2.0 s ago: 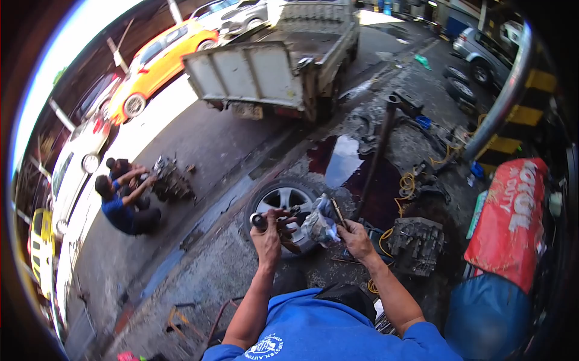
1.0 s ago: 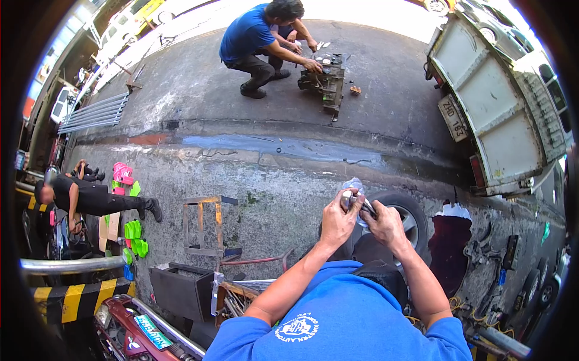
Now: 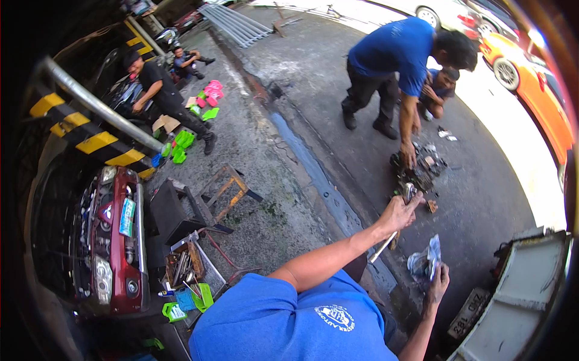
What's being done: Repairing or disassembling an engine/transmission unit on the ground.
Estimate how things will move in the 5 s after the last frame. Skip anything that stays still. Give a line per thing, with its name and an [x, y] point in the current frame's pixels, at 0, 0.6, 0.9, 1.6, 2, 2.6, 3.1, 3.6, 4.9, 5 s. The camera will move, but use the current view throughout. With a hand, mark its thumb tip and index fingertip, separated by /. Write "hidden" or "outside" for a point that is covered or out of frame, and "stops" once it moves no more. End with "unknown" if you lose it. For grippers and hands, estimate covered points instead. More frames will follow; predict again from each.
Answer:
ratchet wrench: [404, 209] [513, 216] [533, 196] [512, 125] [494, 122] [495, 146] [454, 152] [450, 148] [467, 161] [470, 162]
steel extension bar: [383, 247] [507, 220] [537, 200] [506, 139] [488, 114] [485, 142] [446, 145] hidden [420, 149] [419, 150]
blue-white rag: [425, 259] [512, 230] [536, 209] [511, 130] [487, 117] [461, 136] [425, 160] stops
left hand: [418, 190]/[419, 209] [524, 212]/[517, 225] [537, 201]/[531, 203] [515, 124]/[512, 129] [494, 117]/[496, 125] [491, 142]/[494, 144] [454, 146]/[455, 152] [450, 144]/[447, 148] [463, 157]/[465, 162] [465, 158]/[468, 163]
right hand: [438, 263]/[432, 266] [521, 221]/[521, 219] [541, 203]/[540, 202] [515, 121]/[513, 123] [491, 109]/[490, 112] [468, 121]/[462, 122] [450, 147]/[450, 153] [451, 148]/[449, 151] [416, 140]/[415, 141] [415, 141]/[414, 142]

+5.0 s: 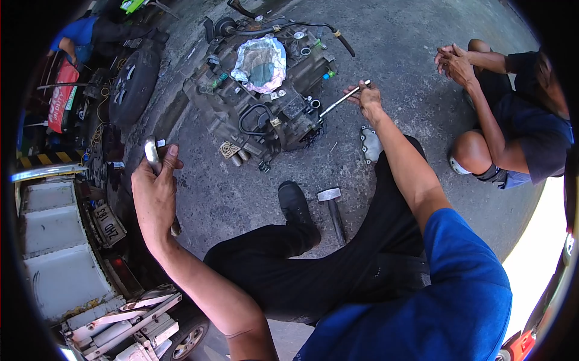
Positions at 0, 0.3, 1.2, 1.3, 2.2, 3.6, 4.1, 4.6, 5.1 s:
ratchet wrench: [155, 162] [140, 201] outside outside [171, 161] [169, 151] stops
left hand: [177, 147]/[175, 167] [160, 185]/[164, 183] outside outside [170, 135]/[167, 124] [176, 124]/[166, 116] stops
right hand: [360, 80]/[359, 82] [360, 80]/[361, 81] [350, 78]/[339, 80] [351, 81]/[342, 81] [347, 92]/[348, 94] [341, 94]/[340, 96] [345, 91]/[338, 93] [339, 95]/[336, 95] [337, 100]/[338, 99]

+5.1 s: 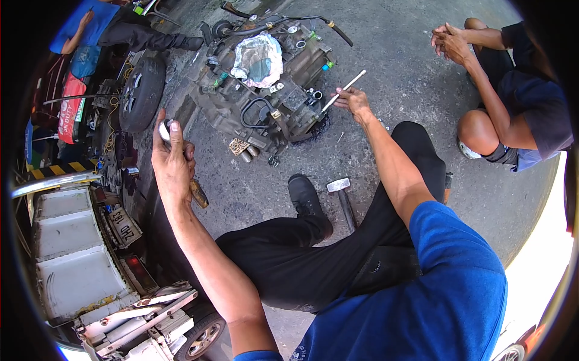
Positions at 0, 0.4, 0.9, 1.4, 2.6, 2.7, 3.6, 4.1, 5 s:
left hand: [177, 122]/[169, 114] [179, 120]/[169, 114] [183, 119]/[171, 111] [185, 115]/[173, 106] [186, 117]/[173, 109] [185, 115]/[170, 108] [188, 116]/[175, 108] stops

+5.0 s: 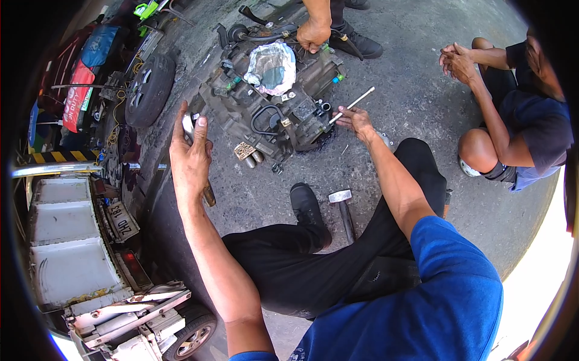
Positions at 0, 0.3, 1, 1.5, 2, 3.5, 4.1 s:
ratchet wrench: [191, 137] [191, 136] [193, 137] [193, 136] [189, 139] [203, 119] [148, 164]
steel extension bar: [351, 106] [352, 106] [354, 108] [350, 104] [348, 104] [244, 150] [181, 176]
small steel socket: hidden hidden hidden hidden hidden [262, 157] [330, 100]
left hand: [207, 117]/[189, 108] [208, 117]/[190, 108] [211, 119]/[191, 110] [209, 119]/[191, 108] [207, 120]/[187, 111] [213, 98]/[221, 112] [145, 140]/[153, 137]
right hand: [341, 109]/[341, 109] [343, 107]/[341, 107] [345, 107]/[345, 108] [342, 106]/[340, 107] [343, 107]/[342, 106] [257, 166]/[268, 188] [330, 100]/[334, 93]

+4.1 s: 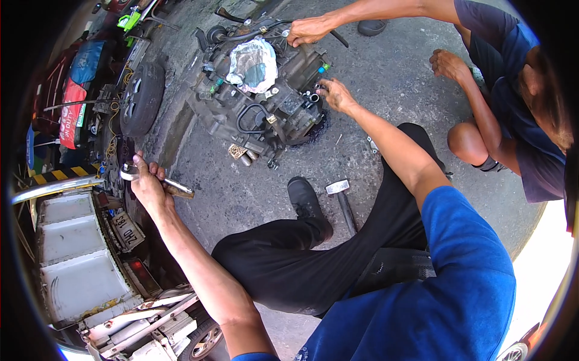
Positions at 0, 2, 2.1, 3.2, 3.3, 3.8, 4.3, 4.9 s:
ratchet wrench: [140, 176] [152, 169] [152, 169] [158, 167] [158, 166] [160, 165] stops
steel extension bar: [174, 184] [185, 194] [186, 194] [188, 196] [188, 196] [189, 196] stops
left hand: [134, 154]/[142, 149] [157, 150]/[157, 147] [157, 150]/[158, 147] [165, 148]/[162, 146] [166, 148]/[162, 146] [168, 147]/[163, 145] [172, 146]/[167, 144] [176, 149]/[171, 144]
right hand: [318, 91]/[321, 84] [311, 77]/[316, 85] stops

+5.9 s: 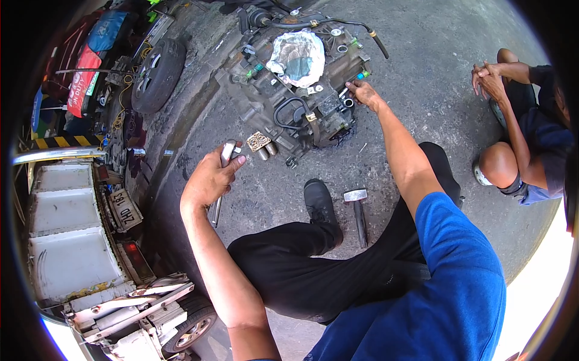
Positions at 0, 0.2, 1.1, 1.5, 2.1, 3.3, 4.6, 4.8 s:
ratchet wrench: [225, 161] [225, 161] [241, 148] [247, 140] [249, 139] [249, 138] [232, 161] [232, 161]
steel extension bar: [217, 208] [218, 208] [231, 194] hidden hidden hidden [220, 210] [220, 210]

